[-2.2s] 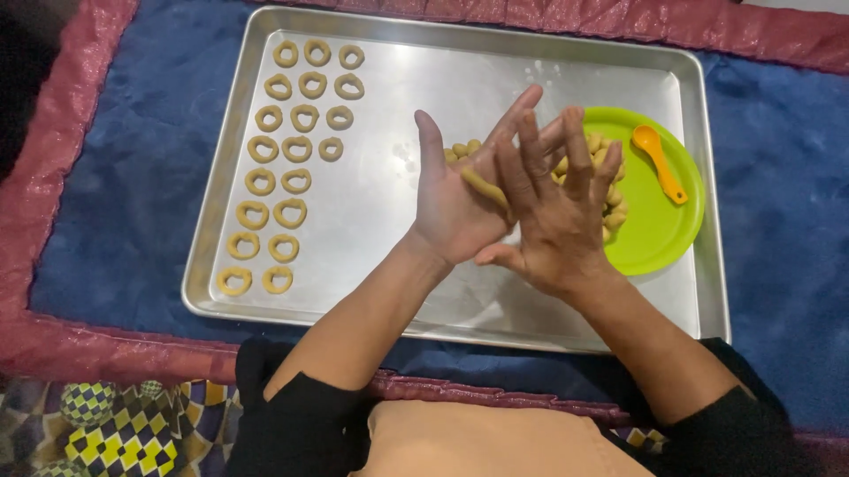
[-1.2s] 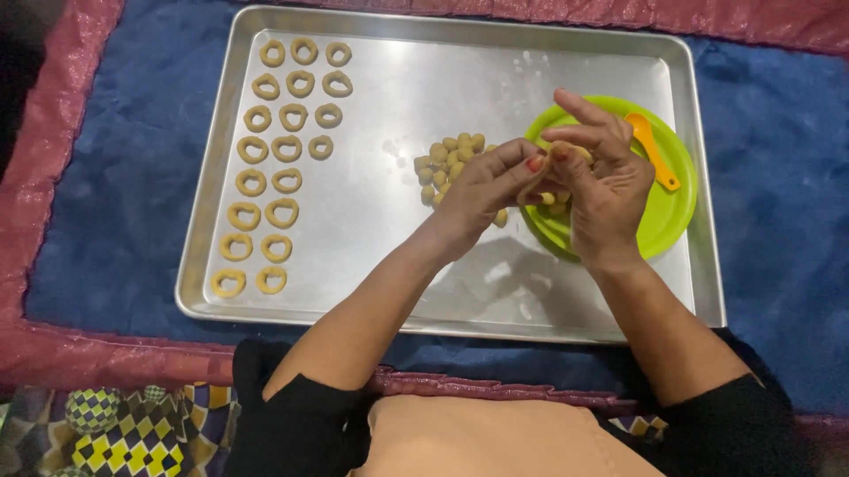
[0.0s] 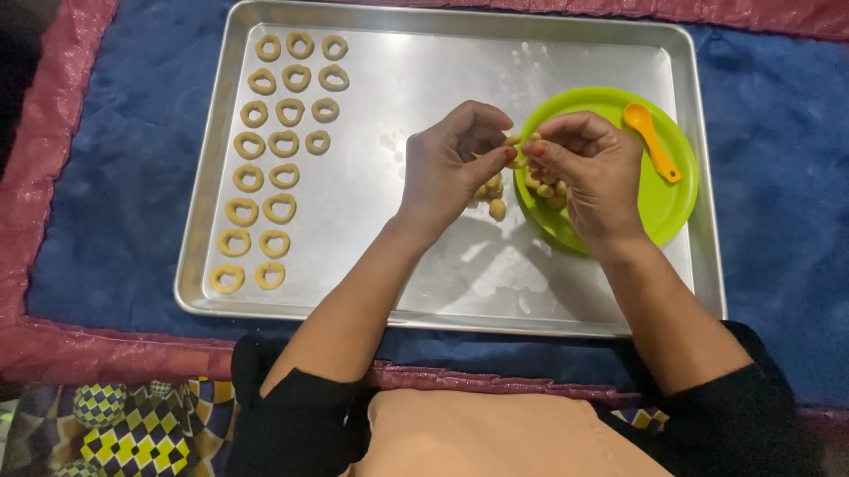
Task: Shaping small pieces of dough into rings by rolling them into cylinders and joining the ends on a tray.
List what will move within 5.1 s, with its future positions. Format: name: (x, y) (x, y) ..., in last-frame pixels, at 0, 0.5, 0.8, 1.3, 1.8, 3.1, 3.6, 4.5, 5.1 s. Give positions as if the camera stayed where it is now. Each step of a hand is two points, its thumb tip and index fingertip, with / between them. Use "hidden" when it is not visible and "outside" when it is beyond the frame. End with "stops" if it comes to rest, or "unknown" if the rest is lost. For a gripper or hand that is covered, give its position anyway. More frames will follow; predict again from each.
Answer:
yellow dough piece: (521, 150) (513, 154) (464, 151) (323, 174) (318, 171) (325, 179) stops
yellow dough piece: hidden hidden hidden hidden hidden (487, 171) (518, 175) (466, 184) (462, 164)
left hand: (513, 155)/(510, 130) (509, 158)/(518, 141) (458, 157)/(458, 135) (323, 174)/(310, 167) (306, 166)/(307, 166) (402, 112)/(492, 76) (520, 185)/(537, 103) (393, 109)/(496, 69) (389, 108)/(496, 72)
right hand: (533, 144)/(544, 128) (515, 153)/(523, 139) (475, 140)/(473, 131) (330, 170)/(337, 162) (334, 159)/(333, 157) (488, 228)/(492, 149) (507, 186)/(533, 135) (445, 312)/(441, 210) (463, 284)/(451, 181)

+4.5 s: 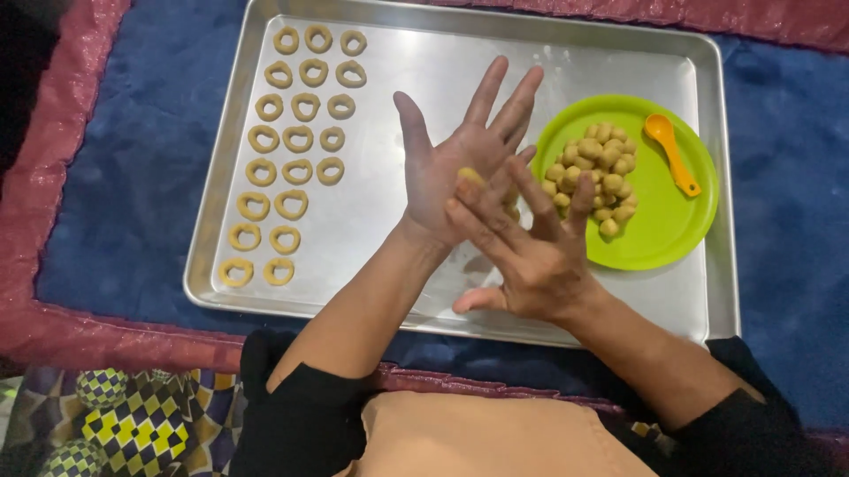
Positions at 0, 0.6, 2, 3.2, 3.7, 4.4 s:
yellow dough piece: (470, 178) (466, 157) (479, 170) (481, 176) (486, 173) hidden
left hand: (398, 99)/(504, 61) (394, 98)/(503, 64) (401, 101)/(519, 75) (411, 104)/(531, 76) (410, 101)/(529, 77) (417, 99)/(524, 83)
right hand: (445, 306)/(444, 203) (464, 277)/(455, 174) (461, 261)/(473, 152) (469, 268)/(472, 158) (467, 252)/(481, 141) (443, 298)/(443, 194)

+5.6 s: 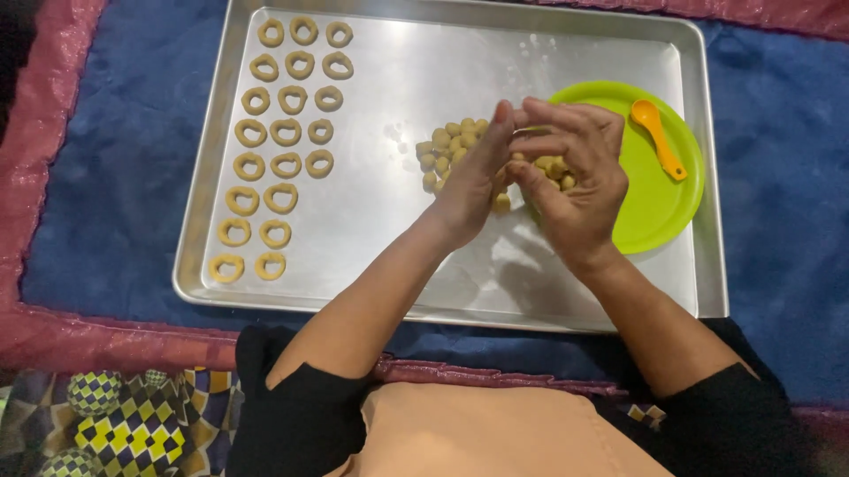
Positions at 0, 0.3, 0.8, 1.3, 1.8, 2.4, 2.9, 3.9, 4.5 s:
yellow dough piece: (516, 164) (529, 126) (502, 130) (524, 145) (507, 148) (340, 191) (330, 191) (320, 203) (320, 203)
yellow dough piece: (501, 203) (501, 203) (501, 203) (501, 203) (501, 203) (501, 203) (501, 203) (493, 176) (475, 165)
left hand: (497, 115)/(552, 122) (524, 122)/(536, 129) (478, 99)/(487, 83) (521, 147)/(522, 129) (502, 141)/(508, 128) (333, 189)/(330, 173) (318, 188)/(318, 178) (426, 91)/(502, 84) (394, 111)/(510, 72)
right hand: (508, 161)/(513, 155) (545, 134)/(546, 109) (536, 149)/(533, 137) (538, 132)/(548, 111) (502, 142)/(513, 124) (348, 181)/(351, 171) (339, 176)/(342, 171) (499, 171)/(500, 163) (463, 264)/(470, 159)

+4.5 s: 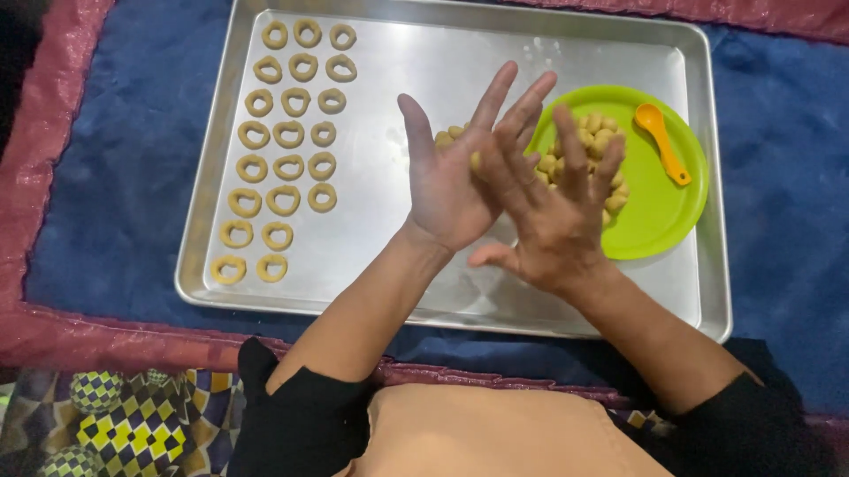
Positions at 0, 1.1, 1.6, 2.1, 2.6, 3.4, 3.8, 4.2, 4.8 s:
yellow dough piece: (478, 162) (463, 160) (459, 162) (451, 183) (457, 175) (464, 158) (452, 179) (447, 186) hidden
right hand: (465, 261)/(473, 156) (455, 267)/(457, 158) (449, 267)/(453, 163) (449, 291)/(440, 197) (450, 282)/(451, 180) (455, 257)/(462, 152) (449, 278)/(444, 185) (450, 289)/(446, 186) (450, 267)/(460, 157)

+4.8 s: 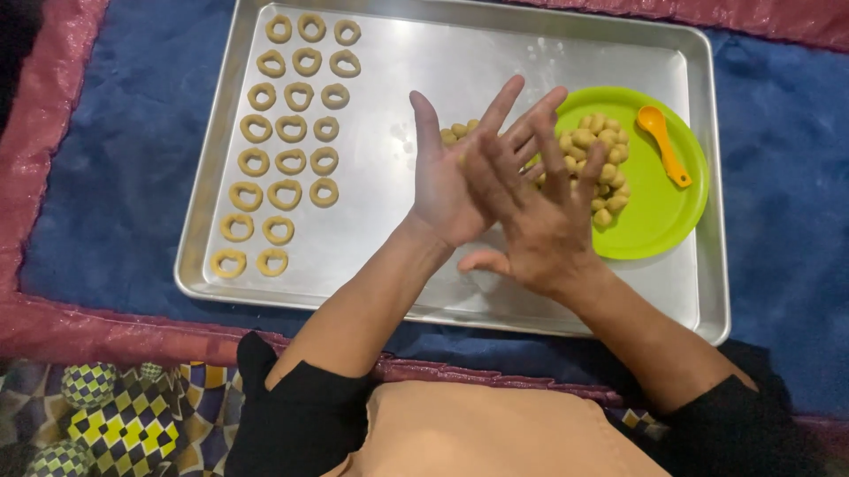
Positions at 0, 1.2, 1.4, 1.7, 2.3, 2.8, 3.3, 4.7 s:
yellow dough piece: hidden (552, 136) (528, 131) (514, 141) (534, 151) (520, 152) (361, 181) (311, 231)
left hand: (405, 101)/(522, 74) (539, 144)/(547, 147) (523, 119)/(534, 114) (513, 115)/(518, 100) (522, 155)/(530, 133) (519, 155)/(522, 128) (357, 179)/(348, 163) (404, 109)/(476, 83)
right hand: (450, 264)/(462, 153) (561, 135)/(546, 119) (532, 160)/(543, 137) (521, 169)/(529, 153) (552, 138)/(561, 126) (518, 144)/(530, 134) (369, 173)/(372, 162) (485, 168)/(487, 153)

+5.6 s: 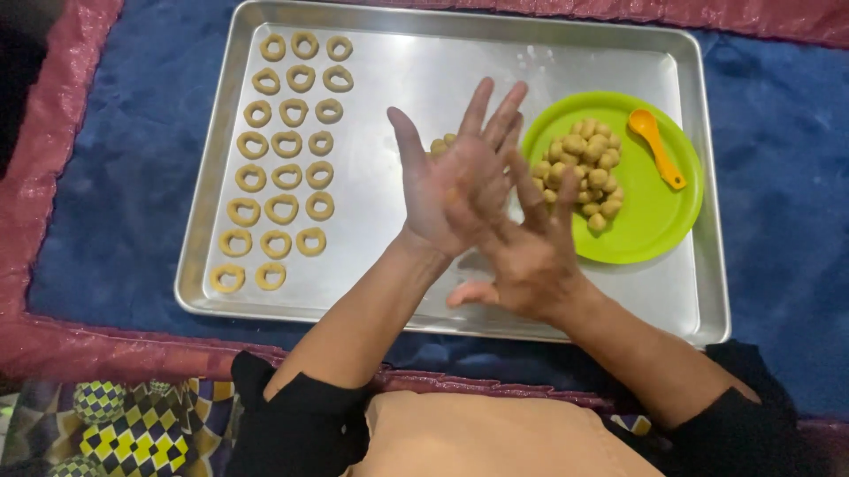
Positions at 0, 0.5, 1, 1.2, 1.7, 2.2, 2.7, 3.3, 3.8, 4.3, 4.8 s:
yellow dough piece: (454, 195) (463, 181) (455, 171) (445, 184) (455, 173) (457, 163) (451, 175) (443, 185) (465, 175) (459, 182) (458, 180)
right hand: (440, 298)/(441, 197) (447, 273)/(457, 171) (446, 280)/(448, 176) (436, 294)/(437, 194) (447, 280)/(451, 176) (444, 261)/(452, 157) (440, 281)/(442, 177) (436, 292)/(435, 194) (447, 278)/(451, 174) (443, 282)/(438, 182) (438, 287)/(438, 180)

